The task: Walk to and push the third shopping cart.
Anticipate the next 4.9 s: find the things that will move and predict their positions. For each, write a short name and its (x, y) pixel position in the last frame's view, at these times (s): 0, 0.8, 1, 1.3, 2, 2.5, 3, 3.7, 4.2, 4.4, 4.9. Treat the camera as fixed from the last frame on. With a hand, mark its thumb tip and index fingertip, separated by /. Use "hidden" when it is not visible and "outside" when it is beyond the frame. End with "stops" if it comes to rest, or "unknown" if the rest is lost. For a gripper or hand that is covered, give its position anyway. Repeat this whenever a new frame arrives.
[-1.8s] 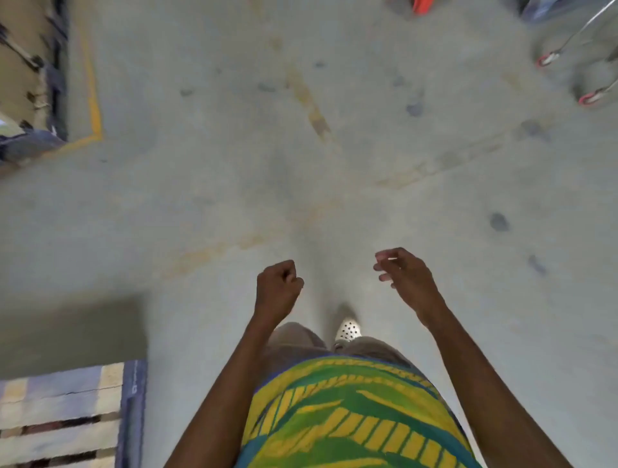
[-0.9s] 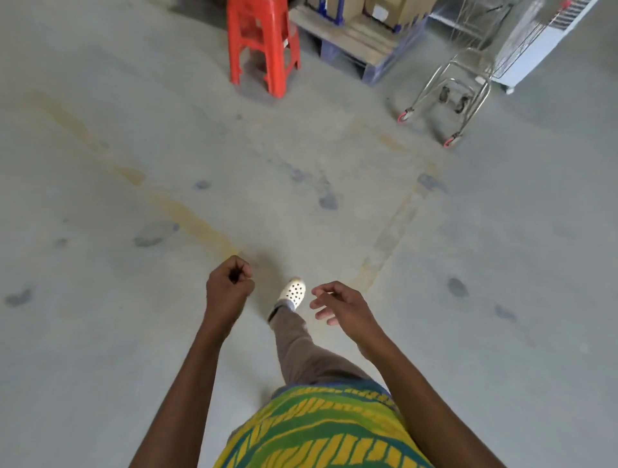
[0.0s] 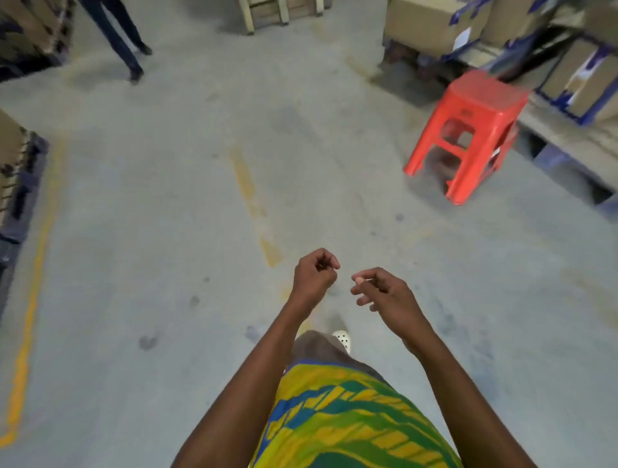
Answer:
left hand: (328, 280)/(338, 271) (585, 188)/(608, 184) outside outside outside outside outside outside outside outside outside
right hand: (360, 280)/(355, 281) outside outside outside outside outside outside outside outside outside outside

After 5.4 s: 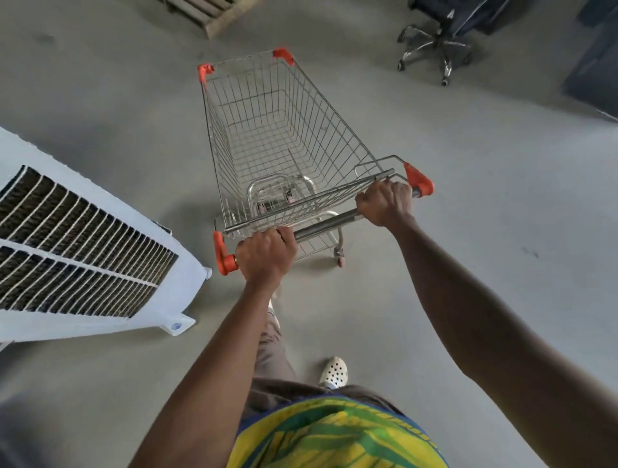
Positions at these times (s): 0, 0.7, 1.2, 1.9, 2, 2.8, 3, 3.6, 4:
wire shopping cart with orange-red corner caps: (278, 150) (264, 9) outside outside outside outside outside outside outside
left hand: (276, 234)/(274, 256) (226, 72)/(217, 89) (249, 19)/(240, 31) outside outside outside outside/(444, 6) (570, 30)/(553, 39) outside
right hand: (362, 194)/(375, 203) (293, 85)/(306, 107) (290, 46)/(295, 78) (318, 7)/(312, 44) (322, 7)/(313, 40) (402, 6)/(387, 32) (433, 12)/(412, 31) (542, 57)/(515, 69) (611, 117)/(583, 122)

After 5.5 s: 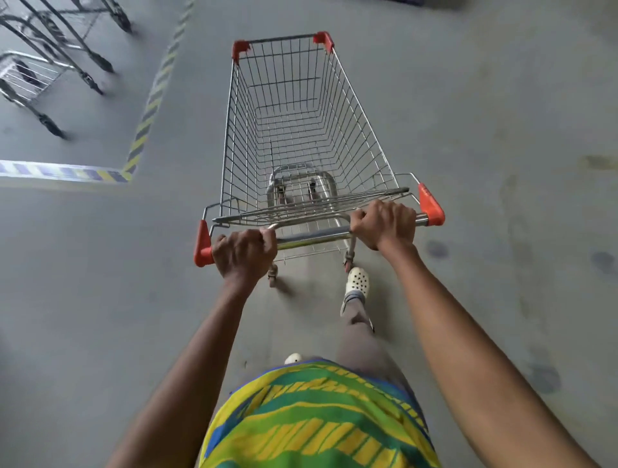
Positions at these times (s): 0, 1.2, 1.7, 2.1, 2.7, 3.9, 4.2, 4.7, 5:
wire shopping cart with orange-red corner caps: (297, 137) outside outside outside outside outside outside outside outside
left hand: (261, 233)/(256, 252) outside outside outside outside outside outside outside outside
right hand: (361, 209)/(372, 221) outside outside outside outside outside outside outside outside

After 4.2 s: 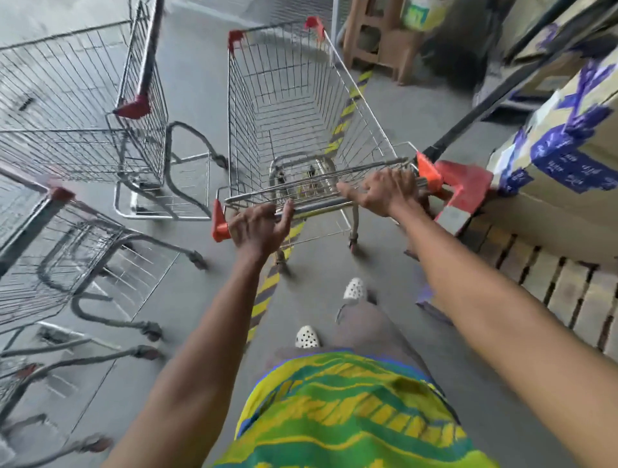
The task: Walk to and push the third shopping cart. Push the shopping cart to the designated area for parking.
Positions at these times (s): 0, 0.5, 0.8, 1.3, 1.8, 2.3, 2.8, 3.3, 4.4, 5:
wire shopping cart with orange-red corner caps: (297, 121) (295, 12) outside outside outside outside outside outside (189, 33) (189, 33)
left hand: (290, 201)/(271, 221) (298, 79)/(283, 104) (294, 36)/(280, 64) outside/(262, 11) outside outside outside outside (258, 12)/(225, 21) (258, 102)/(235, 124)
right hand: (339, 187)/(378, 200) (336, 60)/(368, 79) (328, 16)/(359, 30) outside outside outside outside outside outside (239, 82)/(226, 81)

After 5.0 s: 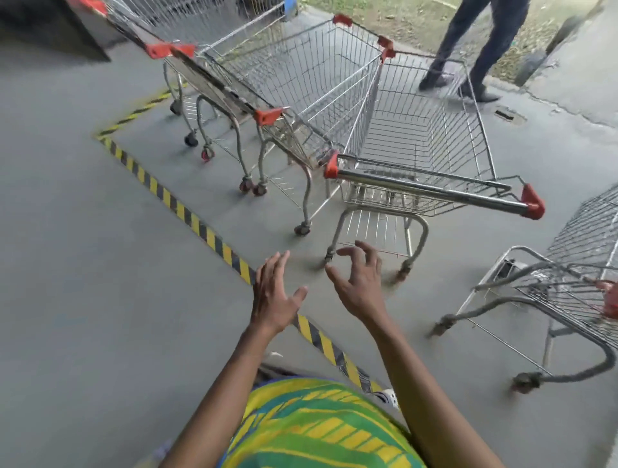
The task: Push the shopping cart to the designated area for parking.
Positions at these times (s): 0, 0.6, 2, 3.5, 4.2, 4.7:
wire shopping cart with one red front corner cap: (212, 29) (212, 29) (212, 29) (200, 45) (230, 23) outside
left hand: (305, 285)/(285, 252) (159, 213)/(151, 202) (29, 26)/(40, 36) outside outside outside
right hand: (329, 267)/(338, 254) (165, 205)/(175, 197) (22, 7)/(26, 9) outside outside outside

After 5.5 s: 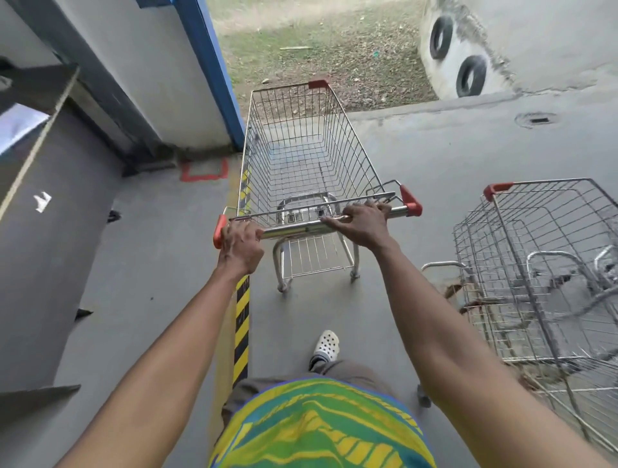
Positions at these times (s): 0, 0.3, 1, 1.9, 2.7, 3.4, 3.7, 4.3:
wire shopping cart with one red front corner cap: (301, 164) (291, 200) (279, 319) (283, 450) (286, 396) (258, 402) stops
left hand: (252, 235)/(261, 239) (228, 304)/(237, 308) outside outside outside outside outside outside
right hand: (324, 218)/(345, 229) (310, 288)/(340, 299) outside outside outside outside outside outside

